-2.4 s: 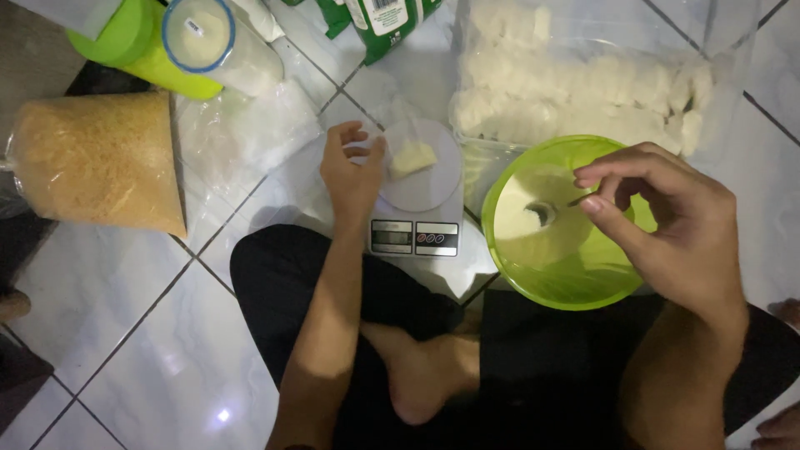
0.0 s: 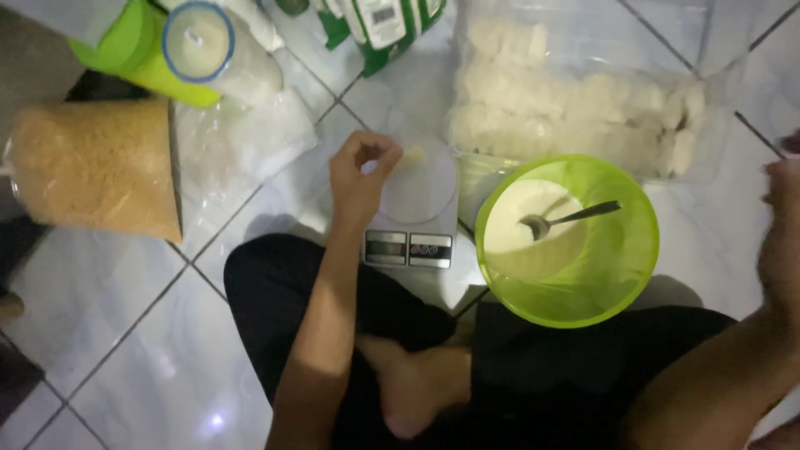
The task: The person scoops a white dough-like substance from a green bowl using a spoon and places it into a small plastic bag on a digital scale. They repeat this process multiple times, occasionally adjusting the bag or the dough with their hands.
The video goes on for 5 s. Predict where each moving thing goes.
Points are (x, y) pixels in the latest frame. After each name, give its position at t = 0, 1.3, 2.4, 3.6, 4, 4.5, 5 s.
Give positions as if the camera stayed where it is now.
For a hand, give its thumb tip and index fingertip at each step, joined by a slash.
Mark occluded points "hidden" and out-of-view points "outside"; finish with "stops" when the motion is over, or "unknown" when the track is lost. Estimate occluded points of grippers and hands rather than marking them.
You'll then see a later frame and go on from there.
small clear plastic bag: (408, 155) (448, 192) (447, 202) (572, 45) (558, 44) stops
left hand: (396, 149)/(391, 150) (428, 180)/(420, 183) (461, 214)/(459, 191) (371, 139)/(371, 132) (364, 136)/(368, 130) (351, 126)/(355, 126) (313, 186)/(251, 146)
right hand: (781, 164)/(782, 147) (451, 221)/(454, 178) (484, 185)/(493, 186) (597, 28)/(602, 22) outside/(595, 16) (569, 2)/(573, 41) outside/(604, 7)

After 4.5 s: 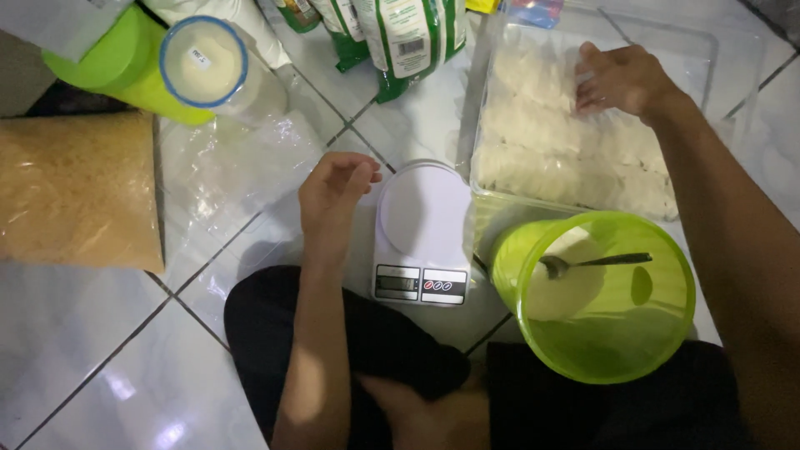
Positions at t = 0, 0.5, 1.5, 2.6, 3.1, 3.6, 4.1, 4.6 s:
small clear plastic bag: hidden hidden (210, 178) (595, 334) (598, 299) (582, 308) (582, 311) (546, 281)
left hand: (366, 166)/(369, 165) (309, 215)/(240, 171) (238, 198)/(244, 192) (577, 359)/(560, 331) (566, 295)/(552, 283) (584, 314)/(558, 314) (587, 324)/(573, 307) (536, 271)/(522, 262)
right hand: (578, 45)/(576, 81) (612, 27)/(611, 54) (776, 335)/(724, 290) (640, 367)/(654, 247) (632, 292)/(677, 222) (586, 314)/(611, 250) (588, 296)/(605, 258) (548, 294)/(565, 255)

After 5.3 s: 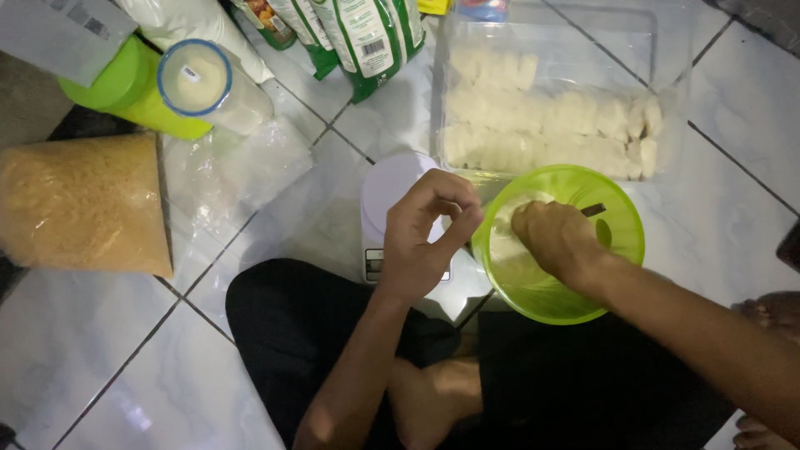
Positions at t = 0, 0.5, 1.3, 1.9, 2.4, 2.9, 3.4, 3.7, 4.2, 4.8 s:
metal spoon: (589, 211) (589, 211) (589, 211) (589, 211) (589, 211) (574, 225) (568, 233) (564, 238) (559, 245) (652, 231)
small clear plastic bag: (502, 233) (528, 231) (554, 237) (567, 252) (572, 254) (535, 241) (500, 249) (487, 242) (486, 247) (521, 249)
left hand: (482, 208)/(475, 206) (549, 275)/(541, 208) (559, 248)/(539, 253) (560, 273)/(575, 215) (571, 255)/(575, 233) (559, 255)/(535, 247) (533, 238)/(503, 217) (528, 234)/(494, 213) (509, 241)/(506, 216) (495, 261)/(522, 217)
right hand: (546, 230)/(534, 227) (568, 255)/(547, 224) (615, 251)/(597, 248) (583, 271)/(586, 253) (576, 277)/(599, 259) (588, 224)/(584, 209) (556, 246)/(556, 252) (543, 244)/(546, 257) (580, 247)/(577, 257) (707, 237)/(675, 228)

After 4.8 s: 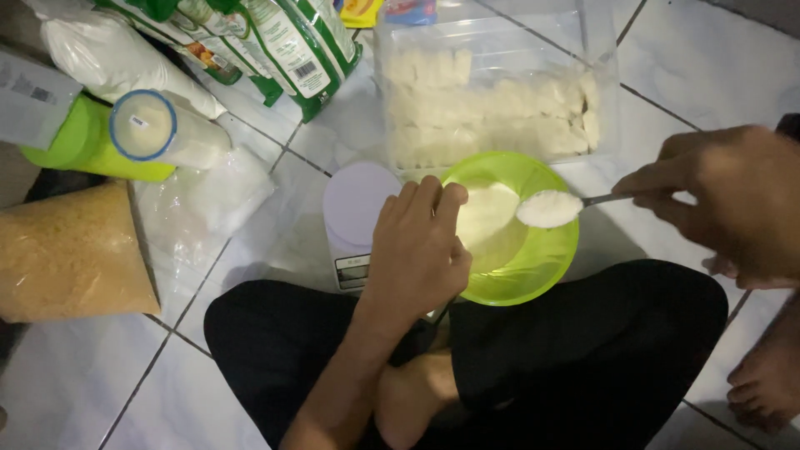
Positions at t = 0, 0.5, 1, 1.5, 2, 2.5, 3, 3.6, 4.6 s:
metal spoon: (592, 200) (567, 194) (519, 190) (557, 141) (492, 222) (490, 234) (510, 226) (605, 177) (526, 175)
small clear plastic bag: (463, 236) (490, 234) (489, 230) (452, 252) (419, 254) (418, 251) (430, 254) (470, 247) (476, 238)
left hand: (443, 251)/(458, 206) (465, 246)/(472, 198) (506, 247)/(503, 203) (482, 259)/(483, 238) (451, 264)/(444, 235) (449, 261)/(444, 226) (451, 255)/(452, 218) (479, 259)/(480, 215) (508, 253)/(506, 217)
right hand: (646, 197)/(617, 193) (612, 190)/(582, 187) (582, 155)/(540, 168) (690, 197)/(600, 113) (518, 217)/(520, 218) (498, 232)/(495, 227) (546, 231)/(521, 219) (654, 161)/(638, 166) (585, 161)/(565, 150)

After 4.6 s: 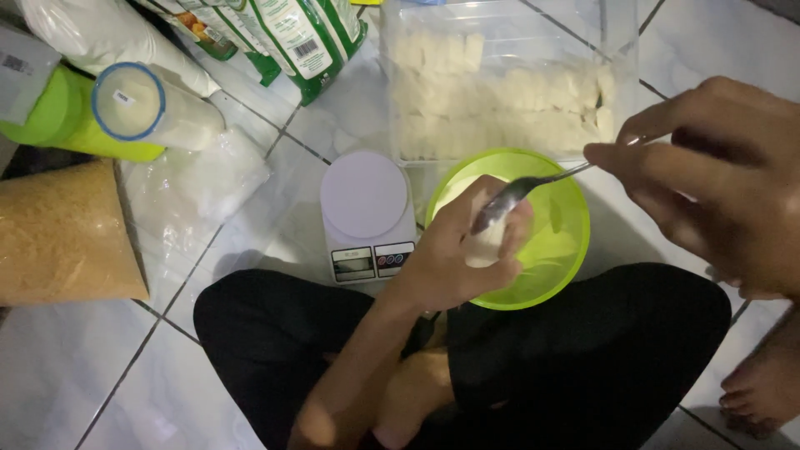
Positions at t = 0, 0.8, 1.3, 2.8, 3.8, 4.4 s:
metal spoon: (550, 179) (546, 154) (530, 173) (526, 205) (515, 219) hidden
small clear plastic bag: (486, 239) (373, 213) (364, 201) (365, 199) (364, 199) (367, 186)
left hand: (522, 259)/(522, 221) (368, 194)/(366, 202) (344, 187)/(322, 176) (283, 180)/(276, 183) (330, 174)/(319, 188) (357, 178)/(328, 176)
right hand: (613, 166)/(592, 153) (564, 160)/(563, 141) (544, 179)/(545, 167) (538, 211)/(547, 202) (511, 242)/(511, 216) (398, 224)/(365, 117)

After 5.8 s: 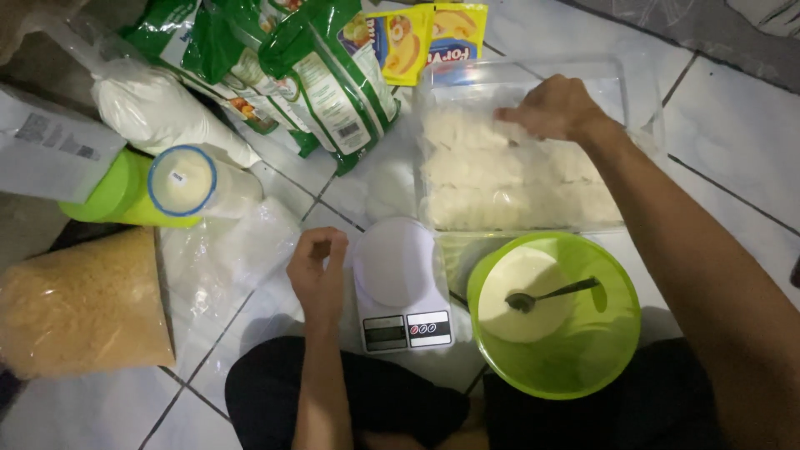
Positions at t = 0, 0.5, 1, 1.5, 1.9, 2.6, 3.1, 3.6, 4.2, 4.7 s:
small clear plastic bag: hidden hidden hidden hidden (207, 264) (202, 268) (243, 292) (541, 312) (558, 319) (571, 316)
left hand: (339, 234)/(341, 239) (321, 235)/(326, 245) (193, 276)/(198, 298) (237, 305)/(191, 271) (224, 296)/(218, 278) (219, 296)/(222, 284) (242, 297)/(235, 312) (527, 315)/(486, 293) (542, 342)/(504, 269) (560, 321)/(544, 330)
right hand: (493, 107)/(535, 137) (524, 133)/(513, 111) (540, 113)/(535, 94) (618, 273)/(623, 216) (645, 260)/(641, 237) (624, 273)/(616, 254) (598, 279)/(592, 265) (564, 335)/(560, 258) (563, 320)/(557, 260) (625, 334)/(621, 318)

